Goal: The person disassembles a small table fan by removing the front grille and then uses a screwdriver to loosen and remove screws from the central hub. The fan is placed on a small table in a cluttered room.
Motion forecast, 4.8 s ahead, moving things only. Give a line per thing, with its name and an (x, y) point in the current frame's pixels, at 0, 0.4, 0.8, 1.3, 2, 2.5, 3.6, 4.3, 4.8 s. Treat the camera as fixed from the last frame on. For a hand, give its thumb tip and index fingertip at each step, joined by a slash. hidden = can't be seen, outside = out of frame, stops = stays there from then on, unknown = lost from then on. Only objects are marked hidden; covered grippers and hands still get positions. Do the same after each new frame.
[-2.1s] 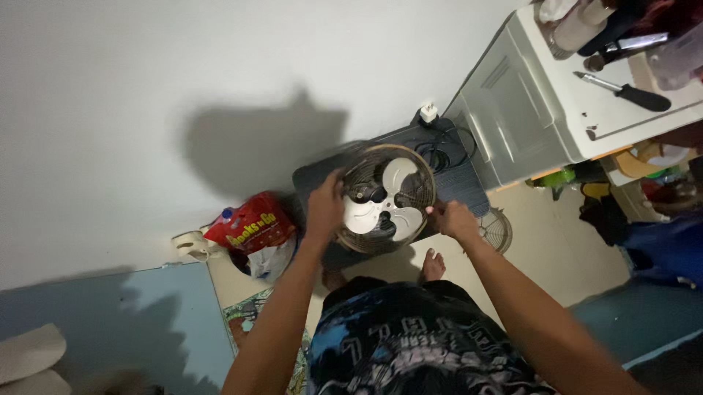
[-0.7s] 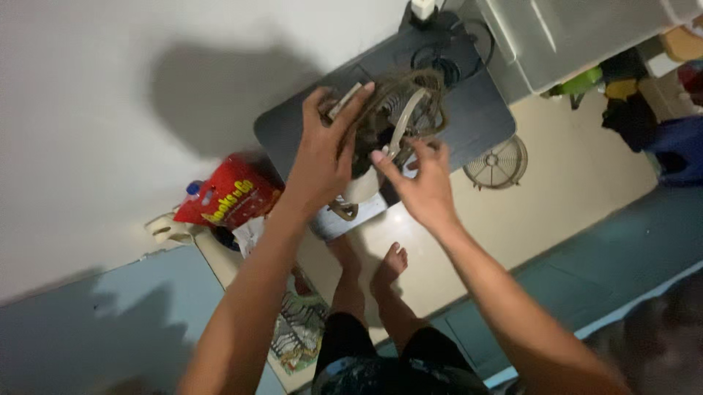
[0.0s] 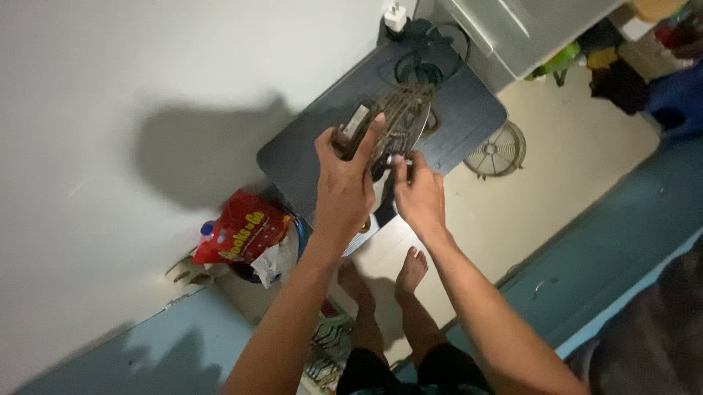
small metal table fan: (389, 140) (395, 140) (400, 140) (398, 140) (395, 141) (390, 142) (408, 149) (396, 140) (398, 154)
left hand: (365, 162)/(379, 120) (389, 165)/(397, 128) (399, 167)/(368, 126) (391, 169)/(362, 124) (381, 166)/(396, 124) (367, 189)/(385, 136) (385, 184)/(411, 146) (369, 179)/(389, 133) (395, 197)/(338, 129)
right hand: (398, 159)/(403, 157) (399, 166)/(406, 151) (400, 170)/(412, 143) (400, 161)/(397, 169) (395, 179)/(398, 166) (390, 179)/(399, 166) (405, 173)/(396, 176) (402, 167)/(395, 162) (406, 182)/(404, 177)

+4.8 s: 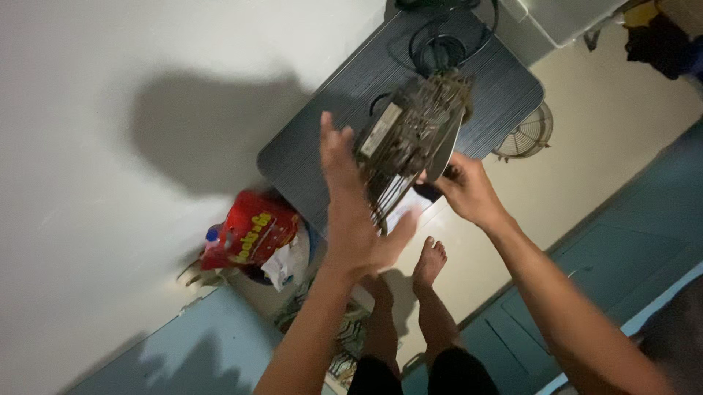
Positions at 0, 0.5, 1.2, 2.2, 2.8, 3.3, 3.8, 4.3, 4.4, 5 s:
small metal table fan: (414, 145) (425, 140) (423, 140) (368, 175) (359, 197) (359, 212) (371, 220) (373, 226) (378, 197) (346, 192)
left hand: (411, 206)/(340, 131) (359, 123)/(386, 107) (371, 126)/(389, 105) (399, 207)/(361, 134) (408, 224)/(362, 131) (411, 224)/(365, 129) (399, 212)/(358, 130) (312, 173)/(319, 161) (317, 181)/(325, 184) (332, 185)/(315, 181)
right hand: (423, 176)/(421, 171) (421, 179)/(422, 162) (423, 177)/(426, 168) (412, 127)/(478, 90) (429, 139)/(483, 96) (434, 134)/(489, 98) (415, 130)/(476, 94) (418, 114)/(437, 93) (423, 117)/(450, 94) (431, 128)/(429, 99)

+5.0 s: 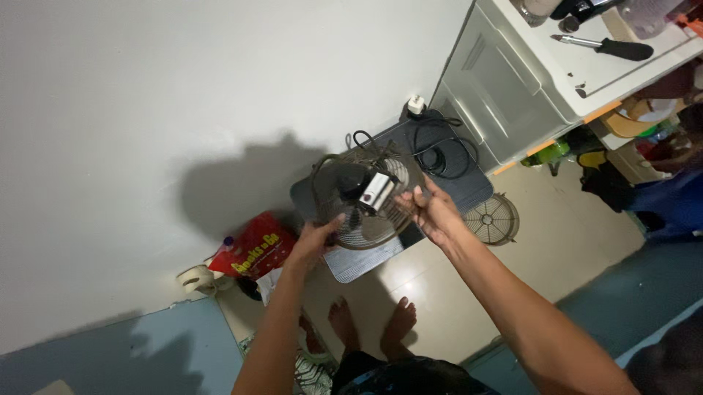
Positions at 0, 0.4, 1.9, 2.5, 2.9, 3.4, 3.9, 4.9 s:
small metal table fan: (369, 200) (363, 206) (371, 200) (414, 202) stops
left hand: (341, 217)/(324, 218) (357, 237)/(318, 223) (327, 208)/(324, 187) (359, 202)/(350, 203) (384, 215)/(393, 187) (376, 236)/(378, 192) (383, 199)/(378, 188) (364, 179)/(365, 169)
right hand: (417, 188)/(417, 171) (417, 205)/(415, 189) (410, 192)/(416, 185) (483, 213)/(482, 229) (471, 215)/(470, 209) (475, 197)/(471, 193) (480, 157)/(484, 161) (629, 55)/(622, 35)

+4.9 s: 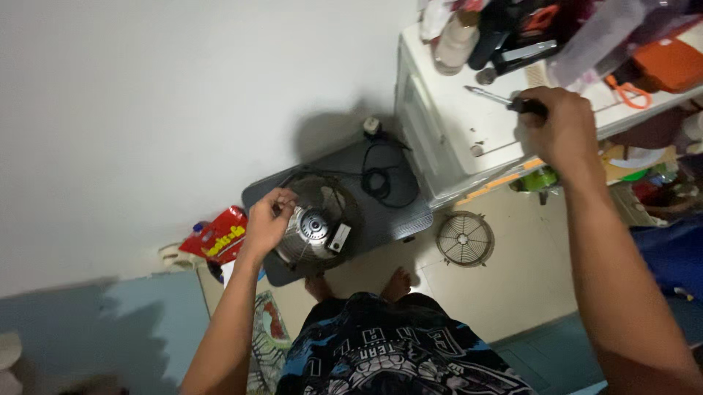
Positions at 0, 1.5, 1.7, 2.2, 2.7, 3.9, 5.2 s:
small metal table fan: (312, 224) (312, 224) (346, 242) (350, 243) (351, 242) (334, 230) (319, 220)
black-handled screwdriver: (515, 104) (355, 221) (390, 248) (420, 273) (415, 266) (375, 201) (405, 235)
left hand: (291, 205)/(294, 196) (325, 207)/(326, 207) (334, 219)/(323, 212) (334, 234)/(326, 218) (324, 230)/(323, 220) (348, 248)/(335, 212) (316, 226)/(316, 206)
right hand: (529, 118)/(522, 98) (339, 225)/(348, 232) (371, 249)/(378, 259) (406, 265)/(412, 269) (400, 259)/(399, 272) (353, 195)/(355, 203) (393, 232)/(397, 234)

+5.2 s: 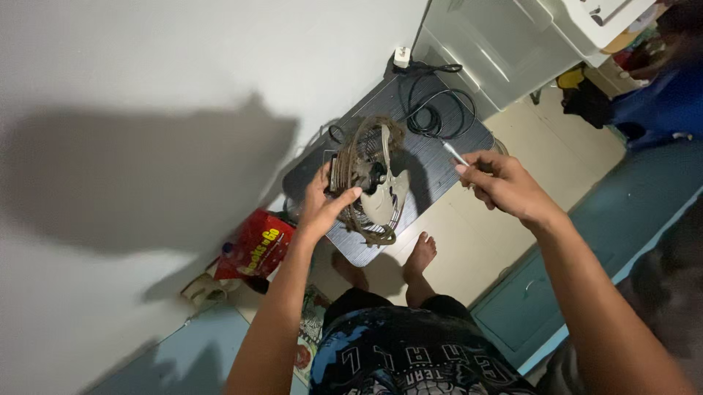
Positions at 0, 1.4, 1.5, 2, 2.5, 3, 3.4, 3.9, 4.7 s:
black-handled screwdriver: (470, 169) (482, 186) (481, 186) (477, 186) (442, 205) (421, 197) (413, 200) (416, 200) (426, 188)
left hand: (359, 190)/(347, 166) (369, 190)/(354, 160) (370, 190)/(354, 160) (371, 190)/(353, 160) (371, 193)/(348, 158) (367, 199)/(343, 160) (361, 203)/(327, 159) (351, 198)/(325, 159) (339, 200)/(318, 166)
right hand: (460, 170)/(459, 171) (472, 186)/(467, 184) (470, 185)/(466, 184) (467, 186)/(464, 185) (434, 204)/(426, 194) (421, 201)/(408, 188) (412, 203)/(401, 193) (409, 201)/(402, 189) (412, 190)/(410, 182)

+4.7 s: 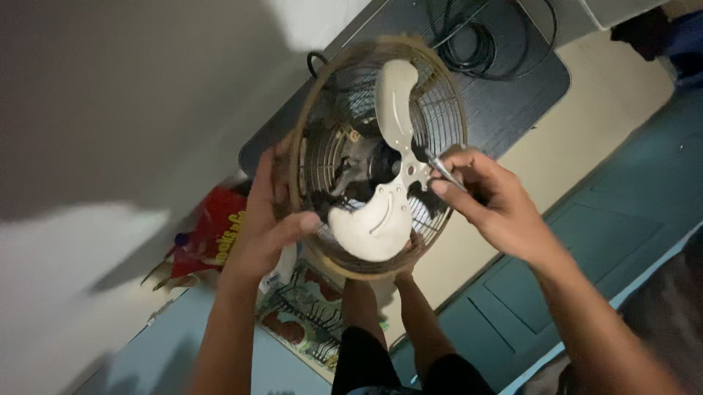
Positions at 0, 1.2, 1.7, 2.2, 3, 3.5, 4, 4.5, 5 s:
small metal table fan: (379, 159) (352, 162) (351, 168) (358, 171) (373, 173) (369, 188) (375, 198) (404, 207) (423, 187)
black-handled screwdriver: (461, 188) (448, 175) (452, 173) (452, 174) (457, 173) (481, 191) (547, 209) (528, 190) (498, 194)
left hand: (316, 218)/(286, 141) (275, 199)/(256, 138) (264, 208)/(270, 139) (278, 206)/(275, 148) (334, 226)/(295, 184) (361, 229)/(304, 200) (409, 224)/(333, 205) (461, 245)/(374, 210) (373, 180)/(377, 168)
right hand: (437, 190)/(435, 174) (418, 181)/(438, 179) (421, 183)/(441, 181) (423, 177)/(444, 176) (430, 169)/(443, 173) (448, 189)/(474, 191) (501, 215)/(512, 198) (466, 183)/(468, 156) (456, 185)/(447, 178)

